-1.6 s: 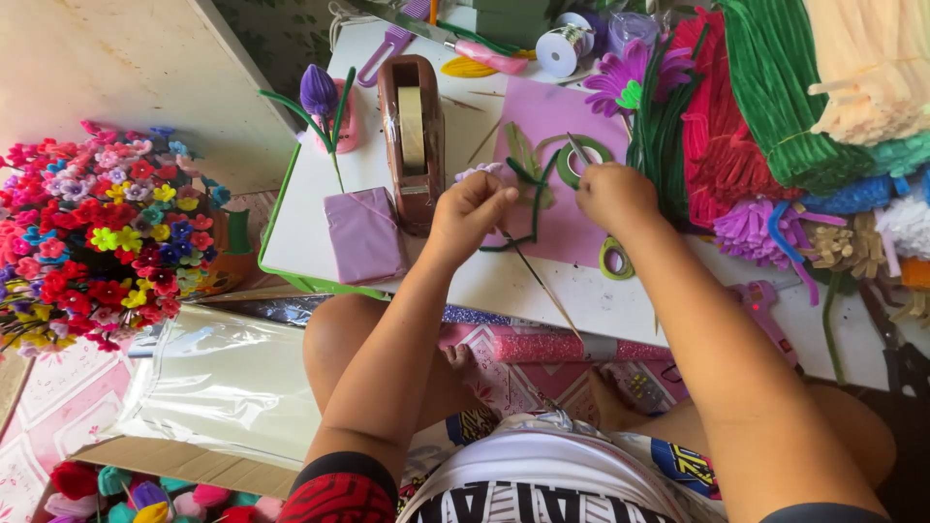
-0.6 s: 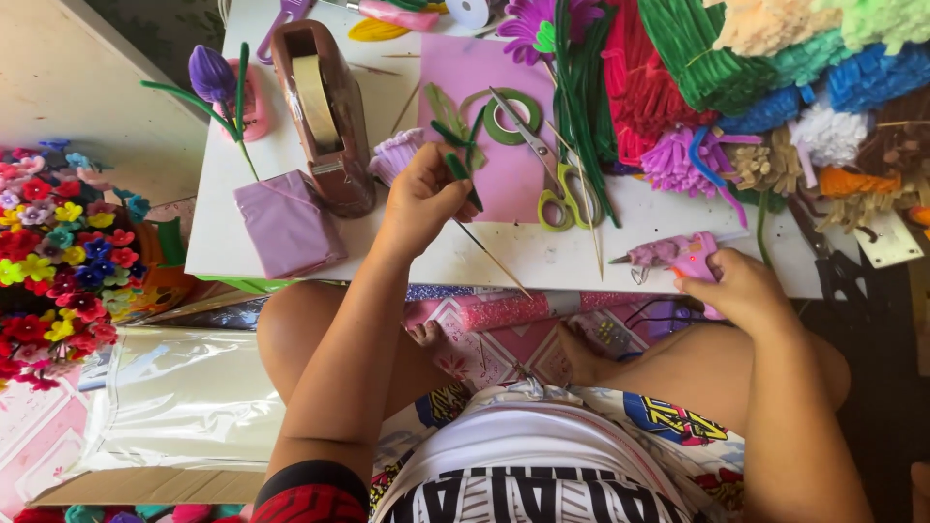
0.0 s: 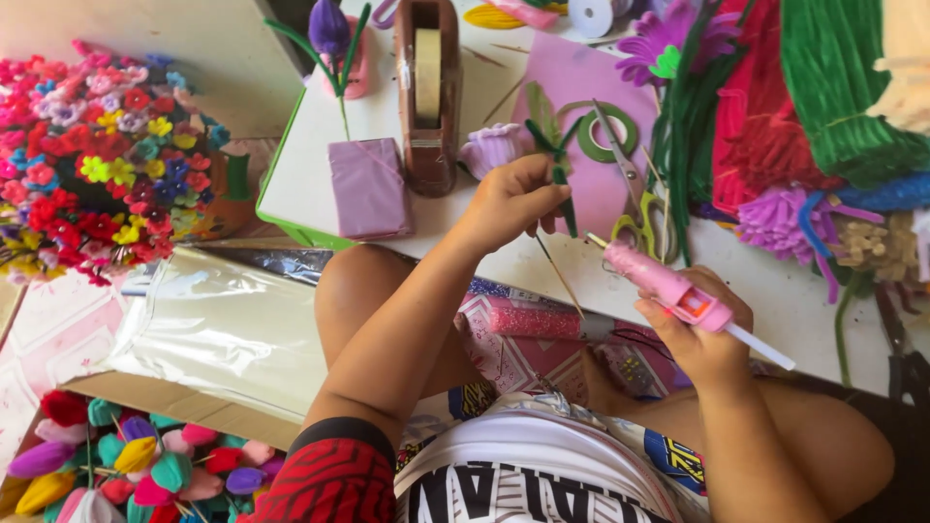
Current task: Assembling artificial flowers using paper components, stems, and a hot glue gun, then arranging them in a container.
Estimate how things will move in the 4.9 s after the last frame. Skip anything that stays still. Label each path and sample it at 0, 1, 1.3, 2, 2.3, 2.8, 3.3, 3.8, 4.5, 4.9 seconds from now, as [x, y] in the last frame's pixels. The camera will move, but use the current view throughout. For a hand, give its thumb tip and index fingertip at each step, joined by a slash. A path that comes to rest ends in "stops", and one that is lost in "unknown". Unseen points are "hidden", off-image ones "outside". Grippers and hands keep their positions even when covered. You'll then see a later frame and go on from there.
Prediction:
lilac pipe-cleaner flower on a stick: [494, 150] [494, 150] [494, 150] [494, 150] [494, 150] [494, 150] [496, 178] stops
pink hot glue gun: [671, 291] [698, 288] [770, 293] [764, 276] stops
short green pipe-cleaner sepal: [565, 200] [561, 195] [541, 179] [568, 190] [558, 182] [542, 174] [525, 178] [513, 186] [506, 191] [506, 189]
left hand: [562, 192]/[560, 197] [556, 185]/[555, 184] [538, 166]/[532, 172] [570, 177]/[560, 182] [561, 172]/[547, 175] [474, 112]/[475, 106] [485, 148]/[490, 142] [487, 143]/[496, 145] [501, 170]/[498, 155] [499, 163]/[501, 151]
right hand: [632, 297]/[655, 294] [675, 299]/[660, 264] [773, 298]/[765, 302] [621, 163]/[606, 145] [577, 151]/[560, 120] [566, 145]/[555, 140] [528, 148]/[519, 144] [519, 164]/[513, 156] [508, 165]/[505, 155] [509, 199]/[519, 195]

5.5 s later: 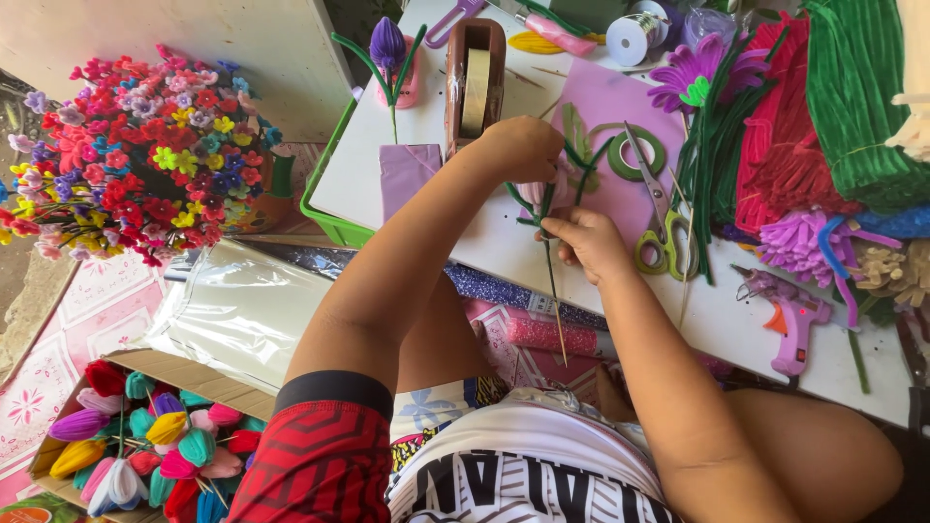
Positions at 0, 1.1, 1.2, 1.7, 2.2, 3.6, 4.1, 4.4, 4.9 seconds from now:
lilac pipe-cleaner flower on a stick: [533, 193] [578, 206] [580, 206] [617, 178] [625, 181] [654, 178] [654, 172] [668, 156] [670, 152]
short green pipe-cleaner sepal: [546, 199] [585, 193] [587, 193] [600, 187] [605, 189] [620, 167] [625, 163] [640, 165] [639, 169]
left hand: [547, 175]/[548, 163] [585, 175]/[575, 167] [587, 176]/[576, 165] [599, 169]/[589, 161] [601, 171]/[593, 162] [614, 194]/[642, 136] [611, 188]/[646, 130] [627, 169]/[651, 93] [636, 165]/[626, 160]
right hand: [543, 220]/[548, 221] [579, 216]/[580, 220] [583, 214]/[587, 222] [587, 215]/[586, 223] [596, 218]/[585, 232] [608, 208]/[609, 246] [623, 211]/[615, 211] [635, 200]/[636, 205] [636, 191]/[642, 201]

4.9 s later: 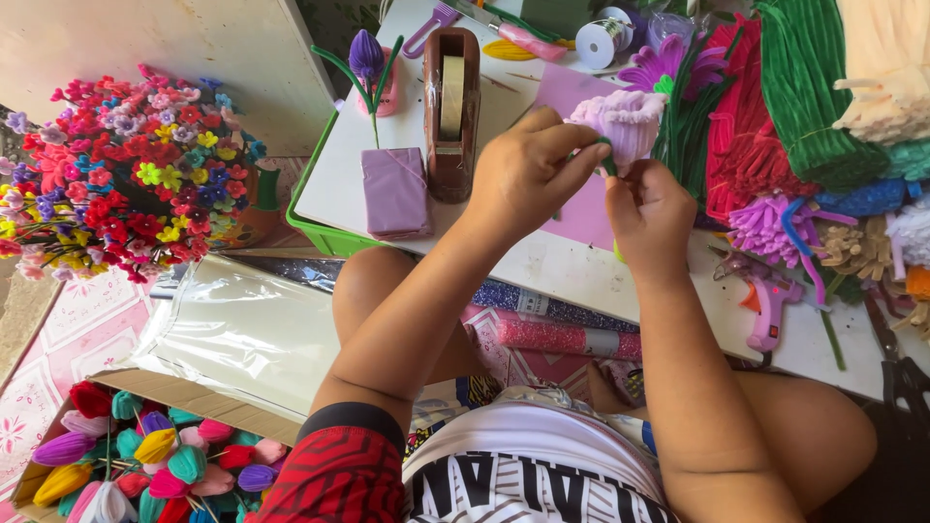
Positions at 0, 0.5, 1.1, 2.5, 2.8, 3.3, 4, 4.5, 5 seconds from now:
lilac pipe-cleaner flower on a stick: [622, 126] [618, 131] [620, 137] [647, 169] [675, 210] [587, 179] [571, 181] [586, 146] [548, 113]
short green pipe-cleaner sepal: [607, 157] [606, 168] [596, 171] [605, 206] hidden hidden hidden hidden hidden
left hand: [602, 150]/[593, 147] [601, 150]/[605, 168] [588, 144]/[586, 169] [617, 214]/[611, 193] [591, 221]/[600, 183] [595, 246]/[581, 132] [559, 210]/[549, 185] [530, 183]/[521, 148] [521, 222]/[518, 213]
right hand: [608, 180]/[615, 189] [610, 180]/[619, 192] [609, 186]/[613, 202] [631, 214]/[617, 219] [635, 209]/[646, 215] [621, 201]/[619, 188] [617, 204]/[622, 194] [618, 187]/[623, 175] [572, 158]/[574, 144]

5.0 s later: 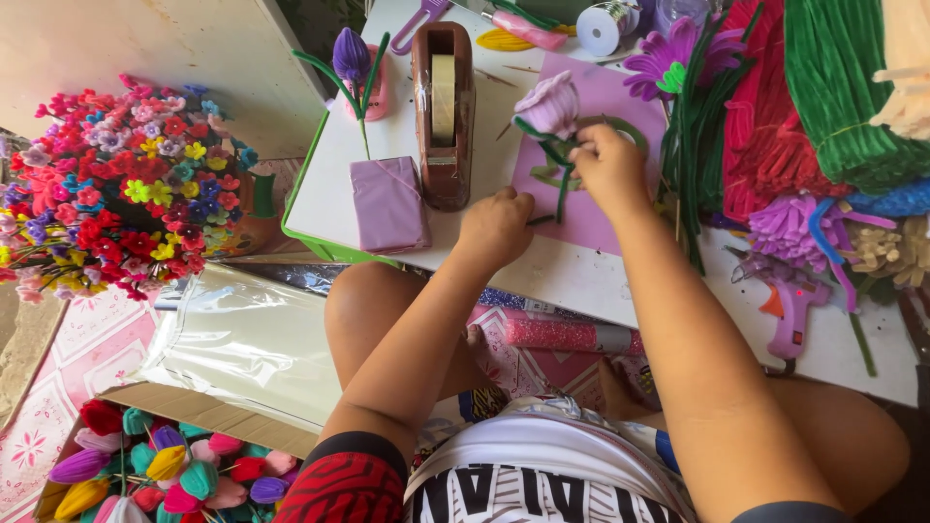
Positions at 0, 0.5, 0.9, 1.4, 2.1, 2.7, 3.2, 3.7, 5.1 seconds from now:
lilac pipe-cleaner flower on a stick: [549, 108] [582, 105] [586, 94] [586, 94] [586, 94] [586, 94] [586, 94] [586, 94] [609, 138]
pink hot glue gun: [790, 295] [790, 295] [790, 295] [792, 299] [663, 311] [646, 307] [779, 319] [813, 310] [813, 310]
short green pipe-cleaner sepal: [541, 219] [542, 217] [575, 202] [591, 249] [568, 244] [571, 244] [568, 235] [603, 240] [633, 141]
left hand: [523, 224]/[520, 214] [525, 219]/[518, 212] [570, 201]/[564, 182] [588, 248]/[588, 244] [570, 235]/[569, 235] [574, 235]/[573, 235] [566, 231]/[566, 226] [604, 240]/[586, 246] [615, 133]/[611, 120]
right hand: [575, 155]/[577, 140] [579, 173]/[580, 165] [596, 218]/[597, 213] [768, 318]/[784, 339] [636, 324]/[658, 313] [626, 315]/[648, 316] [780, 319]/[765, 310] [741, 291]/[748, 281] [653, 107]/[644, 113]

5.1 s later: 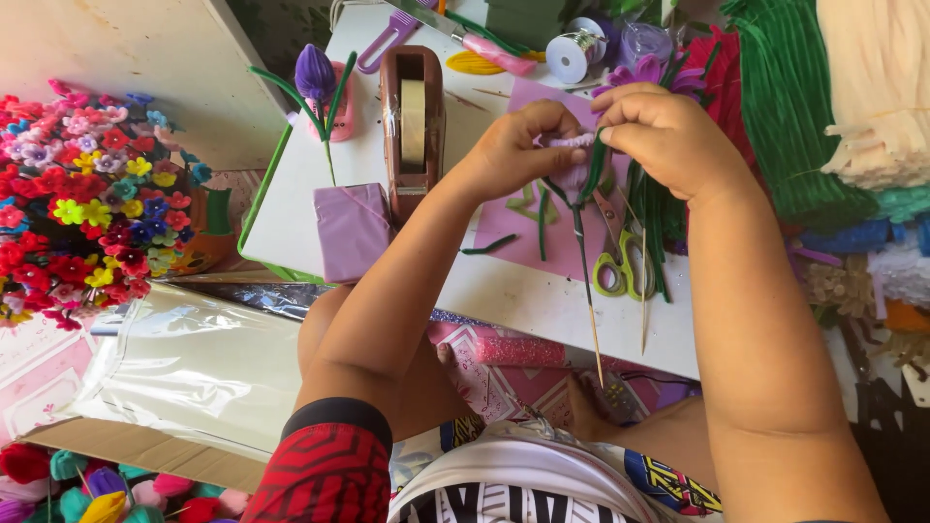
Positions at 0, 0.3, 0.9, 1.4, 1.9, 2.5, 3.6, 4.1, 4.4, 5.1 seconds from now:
lilac pipe-cleaner flower on a stick: [571, 163] [567, 175] [578, 195] [574, 201] [586, 194] [591, 189] [613, 170] [632, 167] [636, 168] [651, 180]
short green pipe-cleaner sepal: [594, 167] [589, 177] [594, 210] [592, 219] [586, 210] [593, 196] [618, 199] hidden hidden hidden
left hand: [577, 158]/[573, 145] [572, 171]/[566, 159] [588, 183]/[574, 178] [593, 187]/[569, 185] [595, 189]/[571, 186] [591, 185]/[569, 174] [602, 219]/[614, 182] [624, 225]/[618, 212] [624, 224]/[607, 215] [660, 257]/[656, 200]
right hand: [613, 133]/[603, 138] [603, 147]/[595, 129] [593, 168]/[596, 151] [598, 187]/[598, 170] [584, 210]/[606, 139] [581, 225]/[629, 145] [602, 223]/[597, 201] [614, 221]/[622, 216] [618, 229]/[628, 219] [631, 231]/[631, 222]

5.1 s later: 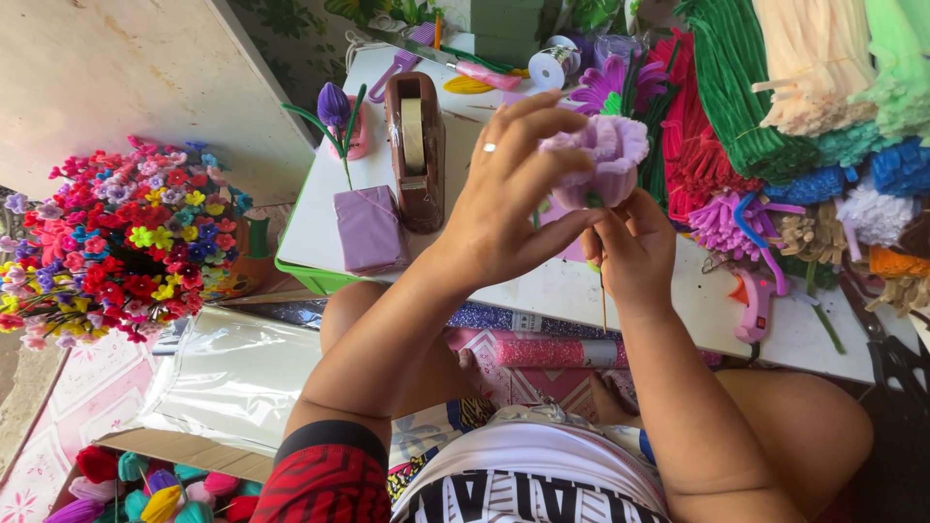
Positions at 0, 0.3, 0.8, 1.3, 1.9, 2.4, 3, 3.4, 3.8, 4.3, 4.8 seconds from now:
lilac pipe-cleaner flower on a stick: [600, 160] [599, 199] [582, 220] [553, 172] [564, 169] [552, 205] [549, 201] [573, 198] [588, 162] [583, 161] [579, 160]
left hand: [604, 216]/[589, 164] [584, 261]/[553, 171] [572, 248]/[567, 227] [552, 220]/[548, 224] [567, 230]/[560, 222] [578, 265]/[567, 214] [565, 235]/[539, 169] [570, 241]/[563, 193] [564, 215]/[558, 209] [565, 208]/[553, 198] [558, 207]/[545, 200]
right hand: [599, 212]/[599, 205] [593, 232]/[592, 205] [570, 235]/[568, 222] [553, 239]/[546, 248] [546, 232]/[546, 240] [546, 250]/[546, 257] [578, 262]/[576, 255] [610, 230]/[608, 241] [619, 223]/[621, 201] [606, 208]/[582, 209] [647, 211]/[646, 200]

